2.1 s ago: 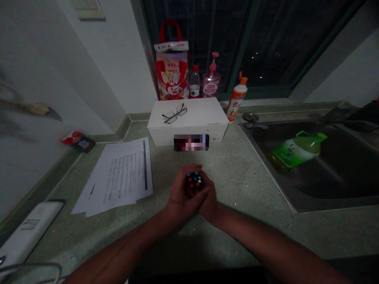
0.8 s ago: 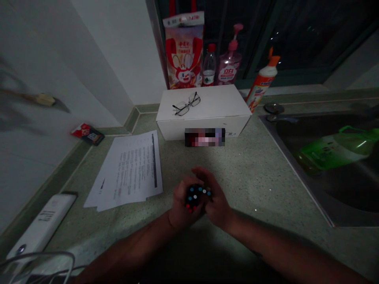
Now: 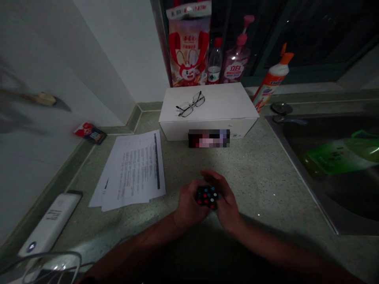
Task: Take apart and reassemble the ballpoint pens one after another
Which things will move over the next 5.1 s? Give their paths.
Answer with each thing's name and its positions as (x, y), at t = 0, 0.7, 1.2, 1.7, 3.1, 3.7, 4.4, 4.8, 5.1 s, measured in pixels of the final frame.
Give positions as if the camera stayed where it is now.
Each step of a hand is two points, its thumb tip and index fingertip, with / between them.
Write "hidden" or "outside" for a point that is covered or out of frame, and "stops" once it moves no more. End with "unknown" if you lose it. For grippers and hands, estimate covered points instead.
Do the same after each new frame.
bundle of ballpoint pens: (207, 196) (211, 187) (207, 179) (156, 153) (159, 155) (159, 154) (153, 162) stops
red ballpoint pen barrel: (217, 175) (217, 175) (217, 175) (217, 175) (217, 175) (216, 179) (212, 168) (212, 163) (215, 169)
left hand: (209, 199)/(207, 191) (209, 195)/(211, 180) (206, 185)/(206, 173) (157, 159)/(151, 157) (161, 161)/(158, 161) (163, 160)/(160, 160) (200, 172)/(204, 169) (192, 162)/(197, 163) (196, 165)/(200, 163)
right hand: (212, 191)/(207, 175) (212, 193)/(205, 179) (210, 186)/(202, 172) (210, 179)/(204, 165) (210, 179)/(202, 168) (209, 178)/(201, 168) (217, 165)/(211, 165) (217, 164)/(214, 161) (216, 165)/(211, 166)

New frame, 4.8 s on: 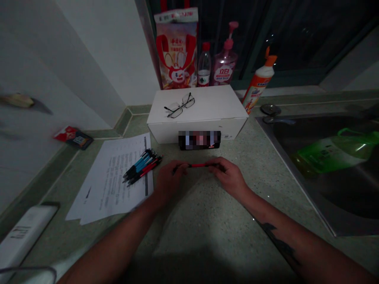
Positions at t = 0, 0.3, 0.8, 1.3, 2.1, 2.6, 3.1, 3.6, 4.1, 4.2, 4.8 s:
red ballpoint pen barrel: (201, 165) (204, 168) (207, 171) (207, 172) (207, 172) (208, 174) (206, 177) (203, 179) (199, 179) (201, 177) (206, 180)
black pen grip section: (183, 166) (186, 167) (190, 169) (191, 169) (189, 173) (187, 172) (186, 171) (184, 170) (183, 169) (183, 169) (186, 169)
left hand: (183, 166)/(188, 166) (187, 169)/(191, 167) (191, 171)/(193, 169) (190, 171)/(194, 170) (193, 173)/(196, 171) (186, 172)/(189, 172) (185, 172)/(188, 172) (184, 170)/(187, 171) (184, 170)/(187, 170) (184, 170)/(187, 170) (188, 170)/(191, 167)
right hand: (209, 167)/(205, 164) (207, 168)/(203, 169) (204, 172)/(201, 169) (204, 173)/(201, 172) (206, 173)/(202, 170) (210, 172)/(205, 172) (205, 176)/(201, 173) (196, 178)/(191, 173) (197, 176)/(194, 176) (199, 175)/(196, 174) (214, 169)/(210, 170)

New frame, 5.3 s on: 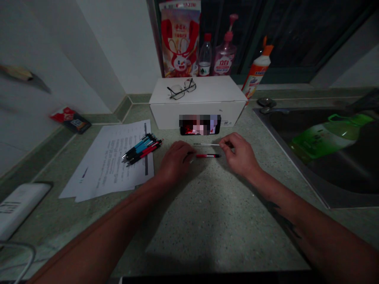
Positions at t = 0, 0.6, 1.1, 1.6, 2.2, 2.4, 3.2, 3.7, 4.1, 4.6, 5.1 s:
black pen grip section: (188, 155) (187, 151) (192, 152) (197, 155) (197, 154) (198, 155) (200, 154) (209, 152) (210, 159) (204, 156) (201, 155)
thin pen ink refill: (206, 144) (206, 162) (200, 170) stops
right hand: (222, 146)/(221, 148) (220, 156)/(218, 158) (209, 165)/(208, 162) (207, 155)/(206, 161) (205, 156)/(203, 155) (206, 153)/(205, 162) (205, 156)/(205, 153) (208, 153)/(204, 153) (207, 161)/(201, 158) (207, 159)/(202, 156) (207, 156)/(203, 155)

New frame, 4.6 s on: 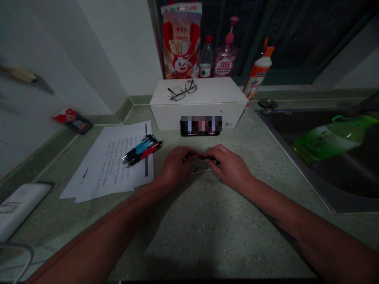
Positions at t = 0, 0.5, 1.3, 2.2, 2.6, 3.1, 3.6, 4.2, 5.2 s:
black pen grip section: (204, 157) (201, 156) (202, 155) (203, 156) (211, 167) (213, 185) stops
left hand: (192, 157)/(195, 156) (197, 160)/(199, 158) (194, 157)/(196, 155) (194, 157)/(197, 156) (201, 169)/(204, 169) (197, 169)/(199, 169) (191, 164)/(195, 164) (191, 164)/(193, 169) (195, 163)/(195, 160)
right hand: (207, 160)/(202, 158) (207, 158)/(203, 156) (206, 158)/(205, 154) (206, 159)/(205, 155) (210, 155)/(209, 161) (211, 169)/(209, 169) (216, 167)/(214, 167) (217, 164)/(215, 166) (210, 158)/(208, 157)

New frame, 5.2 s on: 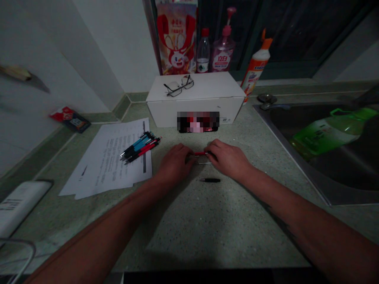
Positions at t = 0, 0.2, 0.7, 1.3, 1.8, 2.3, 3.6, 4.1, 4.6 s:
red ballpoint pen barrel: (202, 153) (205, 151) (205, 150) (205, 150) (206, 150) (213, 141) (209, 138) (210, 138) (210, 148)
black pen grip section: (210, 180) (210, 180) (210, 180) (210, 180) (210, 180) (210, 180) (199, 155) (183, 141) (193, 149)
thin pen ink refill: (203, 163) (203, 163) (203, 163) (203, 163) (203, 163) (205, 153) (198, 139) (199, 139) hidden
left hand: (193, 158)/(193, 156) (196, 156)/(197, 154) (188, 147)/(192, 147) (190, 148)/(192, 148) (195, 154)/(195, 147) (189, 154)/(192, 157) (197, 158)/(200, 157) (180, 143)/(184, 142) (189, 150)/(193, 149)
right hand: (208, 153)/(206, 153) (211, 152)/(210, 152) (209, 154)/(207, 152) (207, 154)/(202, 150) (209, 154)/(205, 150) (213, 145)/(209, 143) (221, 147)/(206, 138) (223, 146)/(207, 139) (208, 150)/(203, 149)

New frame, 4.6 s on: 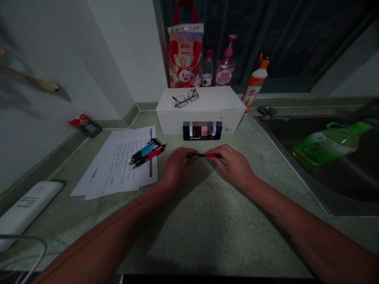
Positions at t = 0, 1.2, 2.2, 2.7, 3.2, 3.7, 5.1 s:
red ballpoint pen barrel: (214, 155) (211, 157) (211, 156) (211, 158) (214, 152) (215, 152) (229, 148)
black pen grip section: (197, 155) (198, 156) (197, 155) (198, 157) (200, 160) (201, 163) hidden
left hand: (193, 157)/(197, 155) (194, 156)/(196, 156) (195, 156)/(196, 157) (194, 158)/(197, 159) (200, 162)/(200, 161) (202, 166)/(202, 163) (163, 148)/(165, 149)
right hand: (211, 157)/(207, 156) (210, 157)/(206, 158) (210, 158)/(206, 158) (210, 158)/(205, 159) (217, 146)/(216, 138) (216, 146)/(215, 134) (230, 152)/(230, 148)

